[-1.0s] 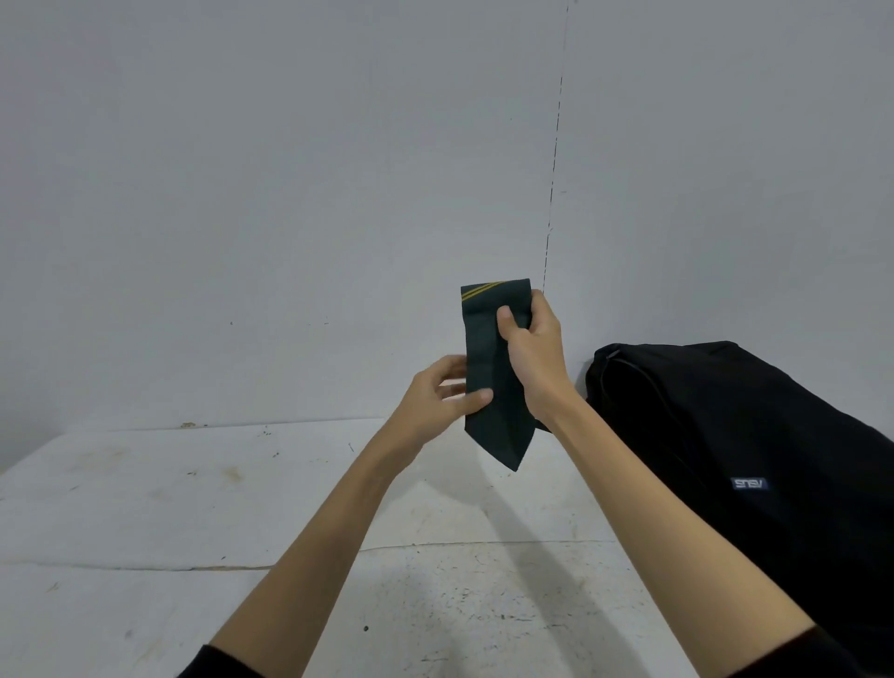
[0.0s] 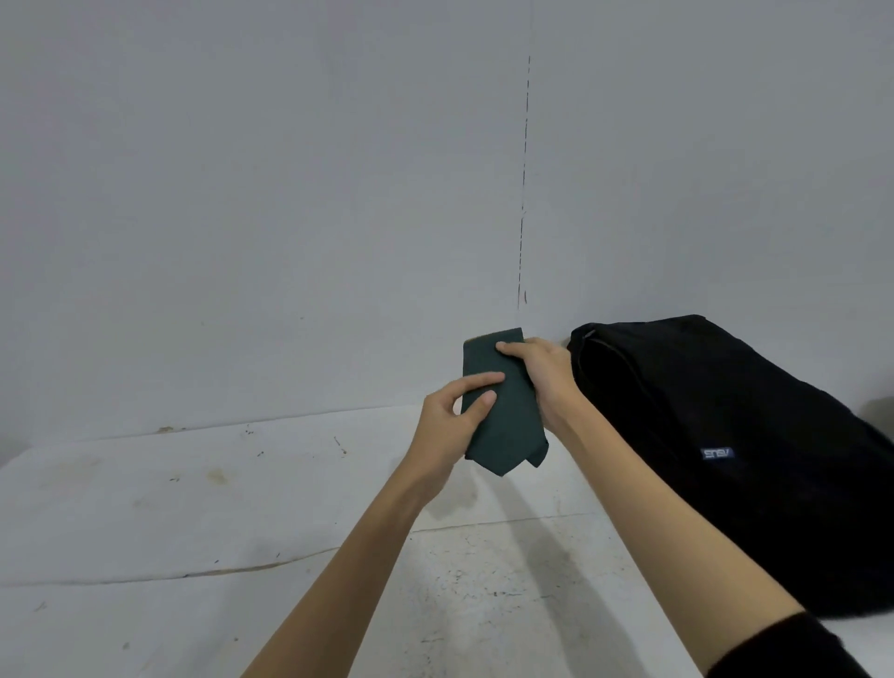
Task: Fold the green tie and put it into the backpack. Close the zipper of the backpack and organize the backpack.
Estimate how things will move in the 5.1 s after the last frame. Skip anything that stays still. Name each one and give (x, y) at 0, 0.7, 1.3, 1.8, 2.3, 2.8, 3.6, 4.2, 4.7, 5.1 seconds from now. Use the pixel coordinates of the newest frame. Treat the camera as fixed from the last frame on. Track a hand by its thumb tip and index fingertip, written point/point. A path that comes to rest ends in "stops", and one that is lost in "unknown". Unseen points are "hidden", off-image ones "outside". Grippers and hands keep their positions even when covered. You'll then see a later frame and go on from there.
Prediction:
green tie: (503, 401) (601, 405) (641, 382) (646, 369) (636, 386) (379, 476) stops
black backpack: (740, 454) (769, 459) (849, 411) (857, 401) (822, 420) (815, 429) (549, 511) (485, 544) (457, 459) (456, 441)
left hand: (491, 388)/(503, 371) (578, 409)/(581, 385) (610, 389)/(609, 387) (625, 375)/(609, 365) (606, 402)/(581, 373) (553, 386)/(561, 410) (345, 435)/(337, 463) (379, 487)/(358, 473) (394, 406)/(401, 391) (366, 384)/(374, 392)
right hand: (493, 348)/(500, 352) (672, 389)/(673, 373) (690, 376)/(672, 351) (680, 377)/(659, 362) (670, 378)/(646, 367) (641, 357)/(630, 349) (433, 402)/(446, 402) (396, 423)/(414, 432) (413, 379)/(396, 388) (399, 402)/(383, 403)

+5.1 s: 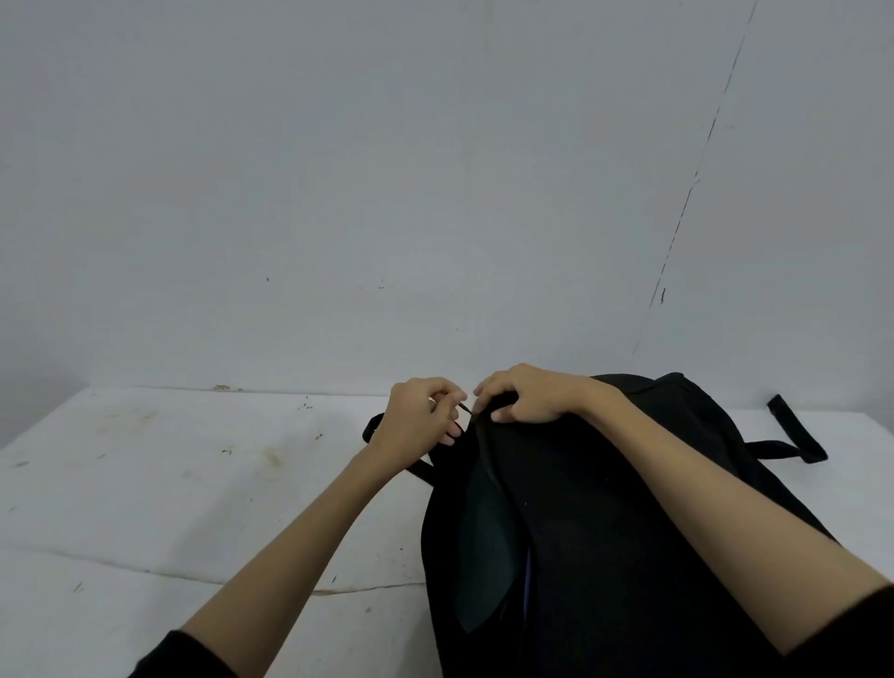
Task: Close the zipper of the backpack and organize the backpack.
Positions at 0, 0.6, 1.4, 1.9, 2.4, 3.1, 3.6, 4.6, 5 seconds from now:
black backpack: (622, 538) (644, 623) outside outside outside outside (652, 395) (571, 355) (564, 358)
left hand: (456, 388)/(464, 399) (435, 467)/(429, 468) outside outside outside outside outside/(453, 44) (507, 143)/(484, 151) (495, 134)/(449, 166)
right hand: (492, 415)/(469, 411) (488, 438)/(439, 434) (527, 504)/(492, 500) (542, 635)/(512, 646) outside outside (827, 15)/(834, 91) (686, 89)/(709, 137) (667, 142)/(700, 196)

